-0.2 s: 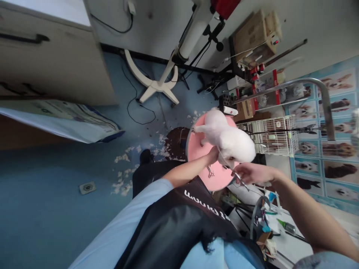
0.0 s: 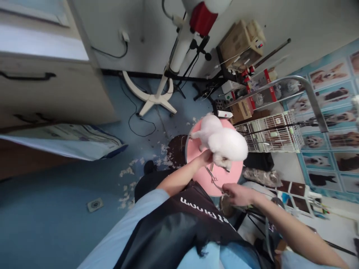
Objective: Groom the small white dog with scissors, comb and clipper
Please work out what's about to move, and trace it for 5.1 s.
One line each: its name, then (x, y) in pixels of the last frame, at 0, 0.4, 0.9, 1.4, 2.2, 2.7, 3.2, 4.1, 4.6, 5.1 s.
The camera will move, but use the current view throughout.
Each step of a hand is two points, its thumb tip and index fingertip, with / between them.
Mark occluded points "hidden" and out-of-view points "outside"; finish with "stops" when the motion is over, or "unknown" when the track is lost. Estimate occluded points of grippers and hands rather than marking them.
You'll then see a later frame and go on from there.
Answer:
small white dog: (221, 140) (220, 140) (219, 140) (218, 140) (220, 132) (223, 136) (225, 139) (228, 131) stops
curved steel scissors: (217, 185) (208, 172) (205, 179) (209, 170) (232, 176) (237, 179) (239, 170) (227, 170) (222, 164) (228, 171)
colorful metal grooming comb: hidden (211, 165) (211, 165) (209, 158) (229, 153) (238, 152) (241, 146) (243, 152) (237, 148) (241, 153)
right hand: (229, 199)/(225, 196) (208, 179)/(209, 178) (211, 183)/(209, 182) (208, 160)/(209, 161) (239, 162)/(235, 158) (245, 163)/(240, 159) (249, 158)/(243, 154) (236, 160)/(238, 151) stops

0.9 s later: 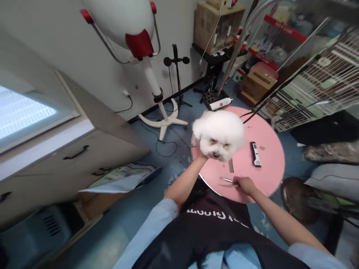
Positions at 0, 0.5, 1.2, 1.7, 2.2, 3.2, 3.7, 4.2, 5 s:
small white dog: (215, 138) (216, 137) (209, 130) (213, 132) (218, 135) (214, 125) (215, 126) stops
curved steel scissors: (230, 182) (231, 171) (230, 184) (236, 186) (236, 173) (223, 175) (211, 171) (224, 177) (232, 182)
colorful metal grooming comb: (231, 165) (226, 157) (217, 154) (228, 149) (227, 141) (236, 146) (223, 146) (234, 148) (240, 155)
right hand: (238, 185)/(236, 184) (225, 160)/(228, 159) (234, 161)/(228, 158) (243, 161)/(235, 157) (246, 152)/(237, 148) (232, 159)/(231, 146) (229, 161)/(227, 148) (232, 159)/(231, 145) (238, 164)/(234, 155)

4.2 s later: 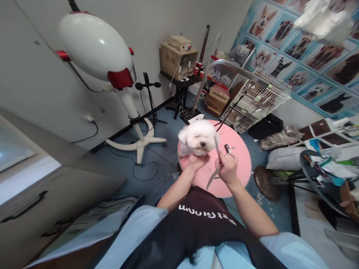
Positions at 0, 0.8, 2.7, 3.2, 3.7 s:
colorful metal grooming comb: (217, 149) (222, 154) (224, 160) (214, 157) (210, 159)
right hand: (217, 158)/(215, 148) (222, 161)/(218, 155) (217, 174)/(216, 168) (220, 171)/(216, 166) (220, 173)/(217, 168)

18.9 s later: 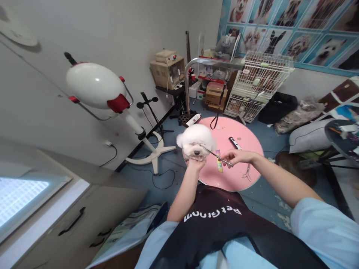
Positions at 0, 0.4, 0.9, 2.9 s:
small white dog: (197, 143) (198, 145) (196, 143) (207, 153)
straight steel scissors: (218, 157) (227, 162) (223, 172) hidden
left hand: (194, 148)/(198, 147) (198, 150)/(199, 148) (212, 168)/(210, 165) (206, 159)/(208, 156)
right hand: (230, 168)/(220, 165) (227, 174)/(224, 168) (227, 183)/(227, 174) (228, 175)/(228, 176)

